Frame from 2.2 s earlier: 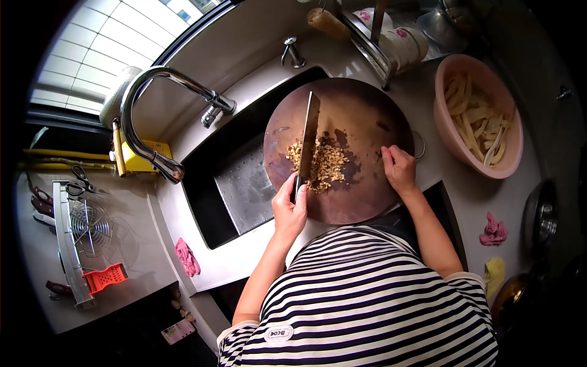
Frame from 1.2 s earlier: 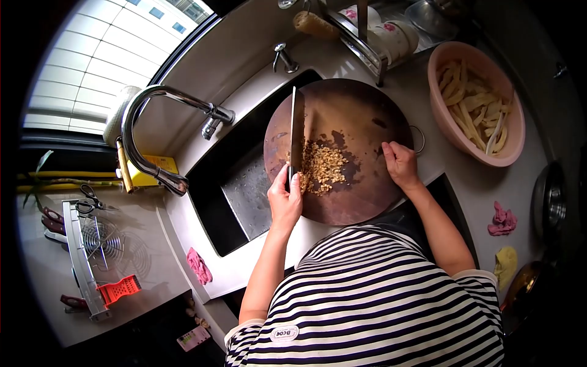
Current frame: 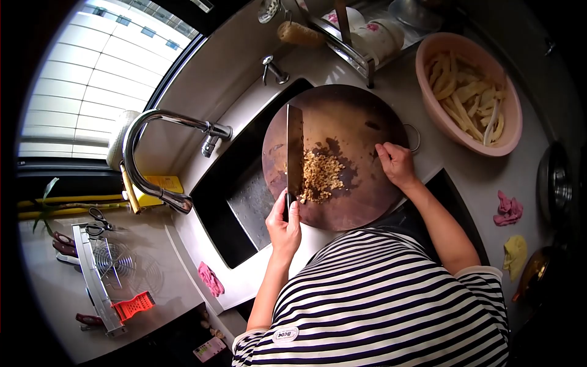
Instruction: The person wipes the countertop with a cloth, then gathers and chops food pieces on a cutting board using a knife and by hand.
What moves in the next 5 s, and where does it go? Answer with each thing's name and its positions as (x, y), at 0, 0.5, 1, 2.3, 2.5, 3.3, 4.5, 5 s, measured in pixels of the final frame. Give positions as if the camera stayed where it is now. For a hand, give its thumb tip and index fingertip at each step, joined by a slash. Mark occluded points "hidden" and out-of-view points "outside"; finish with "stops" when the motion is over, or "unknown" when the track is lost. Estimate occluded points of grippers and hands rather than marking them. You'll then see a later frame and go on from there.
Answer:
cleaver with black handle: (293, 158) (295, 162) (293, 159) (294, 156) (289, 155) (317, 151) (300, 162) (304, 172)
left hand: (296, 201)/(289, 188) (298, 200)/(290, 189) (295, 200)/(289, 189) (300, 195)/(296, 185) (302, 193)/(303, 180) (219, 237)/(208, 234) (214, 281)/(211, 283) (214, 280)/(211, 279)
right hand: (377, 145)/(388, 156) (375, 146)/(386, 156) (380, 143)/(384, 149) (378, 148)/(381, 151) (333, 209)/(334, 196) (356, 191)/(348, 173) (343, 189)/(342, 175) (347, 196)/(343, 182)

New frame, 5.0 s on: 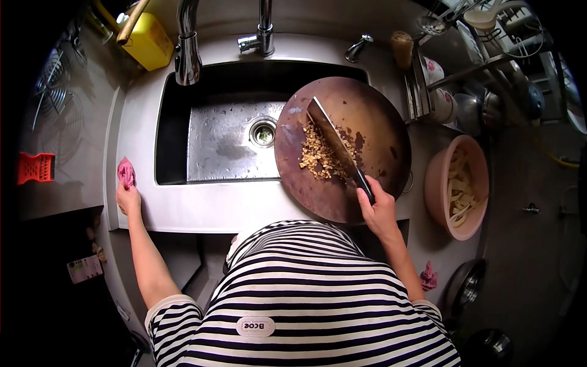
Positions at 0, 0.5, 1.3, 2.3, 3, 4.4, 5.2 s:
cleaver with black handle: (336, 144) (338, 153) (351, 147) (327, 154) (288, 155) (353, 160) (359, 161)
crumpled pink cloth: (126, 173) (129, 179) (129, 189) stops
left hand: (128, 185)/(124, 182) (130, 187)/(124, 189) (232, 164)/(234, 163) (237, 162)/(233, 159) (240, 166)/(236, 163) (235, 163)/(232, 166) (236, 170)/(233, 170)
right hand: (360, 191)/(364, 177) (362, 202)/(366, 187) (371, 202)/(377, 186) (339, 209)/(335, 209) (279, 204)/(289, 198) (353, 210)/(345, 208) (383, 200)/(383, 193)

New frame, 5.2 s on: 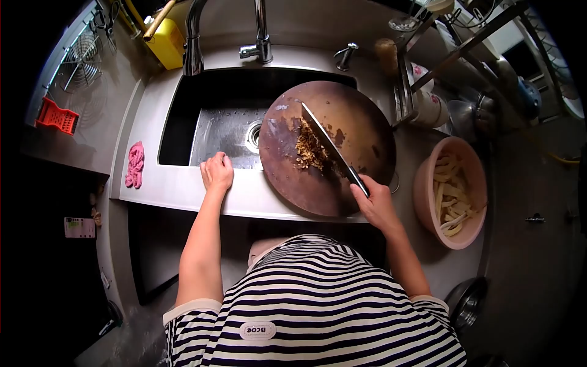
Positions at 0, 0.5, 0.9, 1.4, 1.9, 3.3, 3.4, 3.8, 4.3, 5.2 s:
cleaver with black handle: (328, 147) (332, 140) (332, 145) (331, 148) (331, 137) (338, 140) (339, 148) (340, 148) (327, 139) (324, 143)

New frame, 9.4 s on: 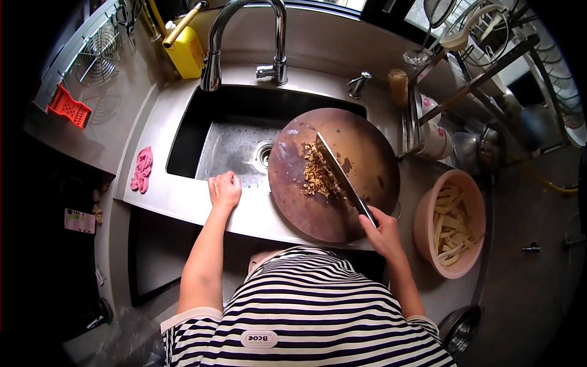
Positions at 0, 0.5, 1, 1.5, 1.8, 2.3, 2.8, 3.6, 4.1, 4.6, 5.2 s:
cleaver with black handle: (340, 175) (344, 168) (334, 172) (333, 175) (337, 168) (326, 182) (333, 177) (333, 173) (331, 170) (341, 174) (338, 169)
right hand: (361, 216)/(362, 210) (363, 215)/(363, 210) (357, 218)/(357, 211) (356, 214)/(355, 209) (358, 212)/(358, 208) (349, 219)/(350, 212) (355, 216)/(355, 210) (355, 215)/(355, 209) (354, 216)/(355, 208) (361, 214)/(361, 208) (359, 215)/(359, 209)

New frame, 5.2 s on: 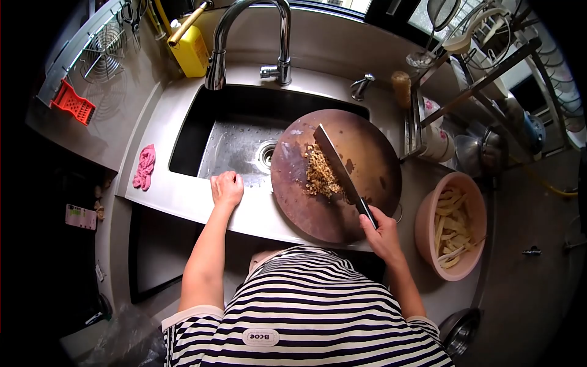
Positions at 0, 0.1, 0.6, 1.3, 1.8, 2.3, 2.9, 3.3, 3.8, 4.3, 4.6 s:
cleaver with black handle: (340, 170) (339, 175) (336, 180) (339, 182) (342, 175) (338, 177) (342, 177) (341, 169) (342, 166) (347, 171) (344, 168)
right hand: (361, 216)/(361, 210) (359, 216)/(360, 209) (359, 222)/(359, 214) (361, 221)/(361, 213) (362, 220)/(361, 214) (360, 220)/(360, 212) (357, 218)/(357, 219) (362, 212)/(360, 222) stops

